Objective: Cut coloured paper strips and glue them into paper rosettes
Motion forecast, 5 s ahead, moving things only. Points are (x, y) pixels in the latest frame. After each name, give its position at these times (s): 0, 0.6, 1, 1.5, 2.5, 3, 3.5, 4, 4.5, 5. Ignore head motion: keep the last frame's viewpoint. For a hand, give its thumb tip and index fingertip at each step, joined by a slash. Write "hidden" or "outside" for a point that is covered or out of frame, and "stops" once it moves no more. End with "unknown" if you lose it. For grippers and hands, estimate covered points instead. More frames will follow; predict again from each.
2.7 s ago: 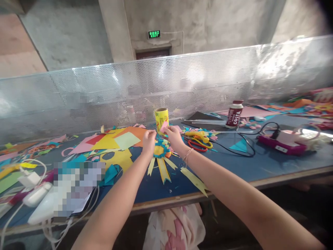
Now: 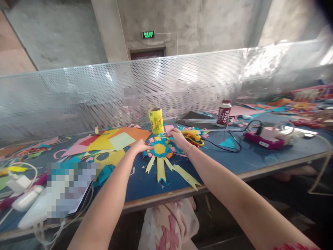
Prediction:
blue and yellow paper rosette with ribbon tails: (160, 149) (159, 141) (158, 142) (157, 140) (158, 127) (158, 129) (158, 131) (160, 137) (160, 130) (160, 127)
small pink paper loop: (169, 129) (182, 120) (174, 121) (176, 118) (178, 118) (173, 120) (175, 119) (177, 118) (179, 117) (178, 112)
left hand: (154, 148)/(147, 147) (155, 138)/(149, 130) (154, 138)/(149, 132) (151, 138)/(146, 132) (152, 135)/(153, 136) (151, 133)/(151, 131) (150, 131)/(145, 124) (151, 134)/(148, 127) (154, 133)/(154, 131) (153, 133)/(155, 135)
right hand: (168, 133)/(170, 132) (180, 124)/(183, 123) (173, 125)/(177, 124) (175, 122)/(178, 122) (176, 120)/(172, 119) (175, 121)/(170, 121) (177, 117)/(179, 113) (175, 119)/(177, 114) (183, 117)/(184, 113) (181, 118)/(175, 115)

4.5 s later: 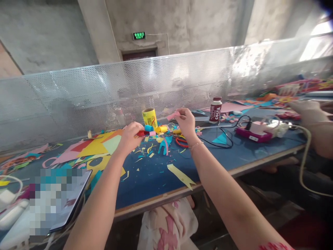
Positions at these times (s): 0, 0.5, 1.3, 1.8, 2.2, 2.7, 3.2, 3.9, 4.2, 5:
blue and yellow paper rosette with ribbon tails: (152, 131) (152, 127) (149, 127) (149, 130) (151, 133) (151, 133) (151, 133) (152, 134) (153, 135) (155, 139)
small pink paper loop: (171, 117) (168, 112) (159, 122) (155, 125) (158, 121) (161, 116) (163, 116) (163, 118) hidden hidden
left hand: (146, 134)/(146, 132) (145, 135)/(147, 136) (143, 134)/(145, 135) (142, 133)/(145, 134) (143, 133)/(142, 132) (143, 132)/(139, 127) (143, 132)/(139, 128) (144, 133)/(139, 129) (144, 135)/(140, 132) (147, 138)/(142, 132)
right hand: (175, 116)/(175, 112) (172, 118)/(165, 115) (166, 125)/(160, 126) (165, 131)/(156, 130) (167, 134)/(158, 122) (165, 123)/(161, 115) (164, 123)/(163, 115) (170, 115)/(161, 116) (170, 117)/(161, 120) (167, 125)/(164, 125)

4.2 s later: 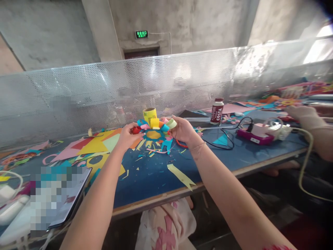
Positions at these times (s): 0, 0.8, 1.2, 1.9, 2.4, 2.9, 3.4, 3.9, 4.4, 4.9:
right hand: (171, 116)/(163, 119) (168, 125)/(165, 124) (167, 124)/(165, 123) (172, 123)/(165, 120) (164, 128)/(160, 120) (161, 127)/(161, 122) (160, 128)/(160, 124) (160, 127)/(160, 123) (159, 127)/(161, 124) (162, 123)/(161, 121)

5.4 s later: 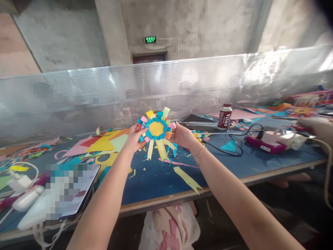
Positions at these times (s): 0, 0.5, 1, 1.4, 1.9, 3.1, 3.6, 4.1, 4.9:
blue and yellow paper rosette with ribbon tails: (156, 128) (154, 129) (154, 134) (154, 137) (154, 140) stops
left hand: (149, 128)/(145, 125) (147, 128)/(143, 126) (148, 134)/(144, 129) (147, 139)/(143, 129) (141, 135)/(142, 128) (143, 132)/(142, 134) (146, 135)/(144, 130) stops
right hand: (174, 123)/(168, 127) (169, 129)/(165, 126) (163, 137)/(164, 132) (162, 140)/(161, 134) (161, 140)/(161, 137) (161, 140)/(160, 135) (161, 139)/(160, 133) (163, 134)/(162, 132) (162, 138)/(161, 135)

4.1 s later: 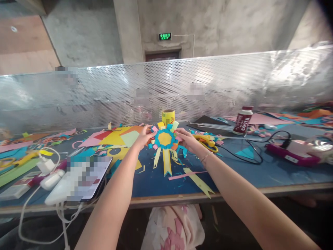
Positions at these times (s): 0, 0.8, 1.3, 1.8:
blue and yellow paper rosette with ribbon tails: (165, 138) (164, 140) (164, 143) (161, 145)
left hand: (157, 132)/(153, 126) (157, 132)/(154, 128) (148, 127)/(153, 132) (149, 129)/(150, 132)

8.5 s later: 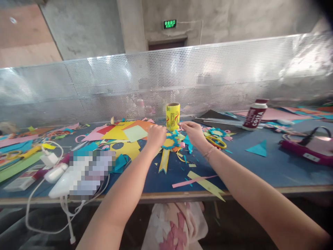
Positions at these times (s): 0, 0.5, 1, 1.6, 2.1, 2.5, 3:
blue and yellow paper rosette with ribbon tails: (169, 142) (169, 142) (168, 142) (163, 139) (159, 136) (162, 141) (161, 142)
left hand: (164, 132)/(164, 133) (152, 139)/(149, 137) (159, 137)/(156, 138) (162, 133)/(158, 132) (157, 128)/(153, 130) (161, 137)/(155, 135) (143, 131)/(141, 130)
right hand: (179, 124)/(179, 125) (178, 132)/(182, 132) (176, 136)/(178, 131) (175, 133)/(173, 128) (175, 138)/(171, 128) (177, 136)/(177, 134) (188, 130)/(189, 123)

